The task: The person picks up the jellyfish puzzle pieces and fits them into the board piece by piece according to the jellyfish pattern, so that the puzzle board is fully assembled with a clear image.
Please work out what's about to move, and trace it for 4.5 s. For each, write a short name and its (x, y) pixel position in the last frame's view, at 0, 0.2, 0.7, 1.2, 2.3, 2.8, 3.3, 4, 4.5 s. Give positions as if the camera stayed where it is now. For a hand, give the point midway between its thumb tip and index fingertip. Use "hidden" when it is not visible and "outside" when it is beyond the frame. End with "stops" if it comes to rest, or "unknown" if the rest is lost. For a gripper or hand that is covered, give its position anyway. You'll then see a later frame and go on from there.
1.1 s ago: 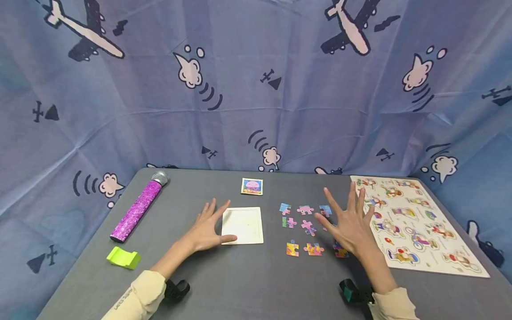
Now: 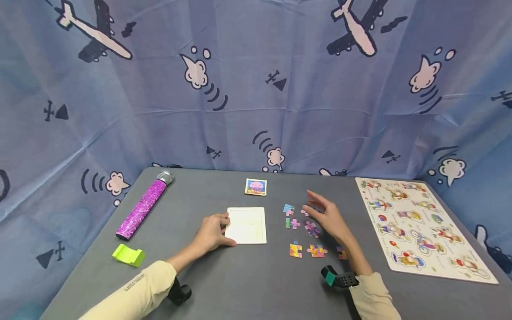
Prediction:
blue and pink corner puzzle piece: (288, 210) (288, 210) (288, 210) (288, 209) (287, 210) (283, 211) (274, 210) (261, 211) (250, 213)
right hand: (314, 199) (309, 201) (304, 207) (301, 209) (299, 208) (296, 208) (287, 207) (274, 208) (263, 210)

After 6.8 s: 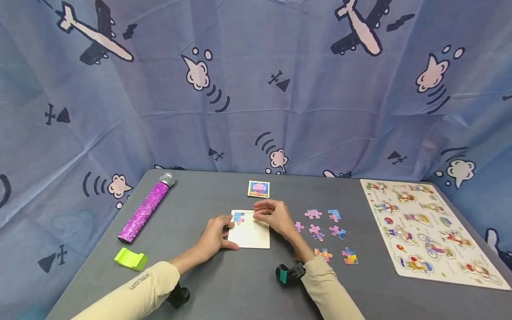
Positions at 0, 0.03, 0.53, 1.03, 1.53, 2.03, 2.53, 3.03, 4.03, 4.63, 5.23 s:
pink edge puzzle piece: (314, 214) (314, 214) (314, 214) (313, 214) (313, 214) (312, 212) (310, 212) (300, 212) (278, 215) (266, 217) (256, 217)
right hand: (263, 211) (264, 210) (284, 209) (314, 209) (325, 212) (325, 212) (322, 210) (313, 210) (289, 213) (279, 215) (269, 216)

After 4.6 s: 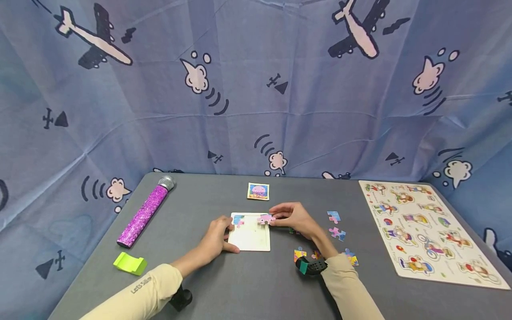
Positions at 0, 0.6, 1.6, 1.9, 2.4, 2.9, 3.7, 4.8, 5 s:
pink edge puzzle piece: (266, 219) (256, 220) (248, 220) stops
right hand: (278, 217) (268, 218) (260, 219) (261, 219) (261, 219) (262, 219) (277, 210) (331, 206) (340, 207)

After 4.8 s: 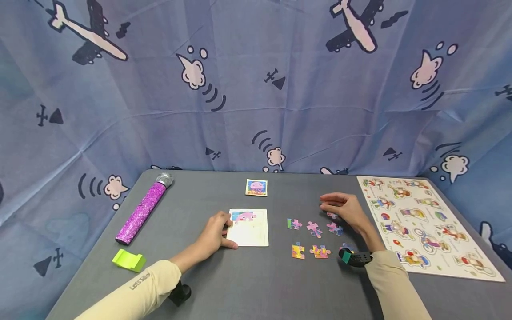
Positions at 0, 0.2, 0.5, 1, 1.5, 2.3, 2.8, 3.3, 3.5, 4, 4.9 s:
blue corner puzzle piece with pink tab: (331, 214) (331, 214) (331, 212) (332, 210) (327, 213) (305, 213) (287, 213) (266, 214) (262, 214) stops
right hand: (329, 202) (338, 203) (343, 208) (342, 209) (339, 210) (318, 210) (298, 211) (278, 212) (273, 212) (269, 215) (267, 217)

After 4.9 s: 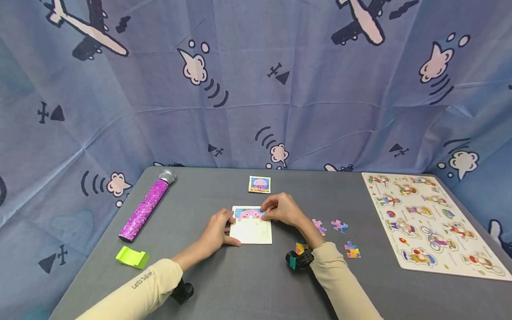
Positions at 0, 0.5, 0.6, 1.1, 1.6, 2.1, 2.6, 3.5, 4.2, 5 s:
green and pink puzzle piece: (297, 222) (297, 222) (297, 222) (297, 222) (297, 221) (297, 222) (295, 217) (269, 222) (249, 223) (241, 222)
left hand: (247, 227) (246, 231) (245, 232) (243, 236) stops
right hand: (270, 214) (271, 214) (272, 214) (300, 210) (311, 220) (307, 220) (306, 217) (281, 219) (262, 220) (251, 222)

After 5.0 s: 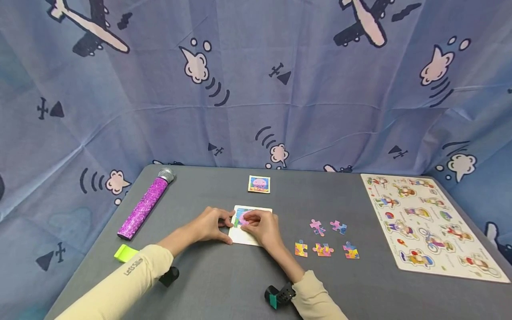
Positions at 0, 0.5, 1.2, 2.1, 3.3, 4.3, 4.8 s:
pink four-tabbed puzzle piece: (318, 227) (318, 227) (318, 227) hidden (316, 226) (307, 229) (294, 227)
right hand: (251, 221) (254, 219) (253, 218) (299, 215) (327, 224) (318, 227) (306, 225)

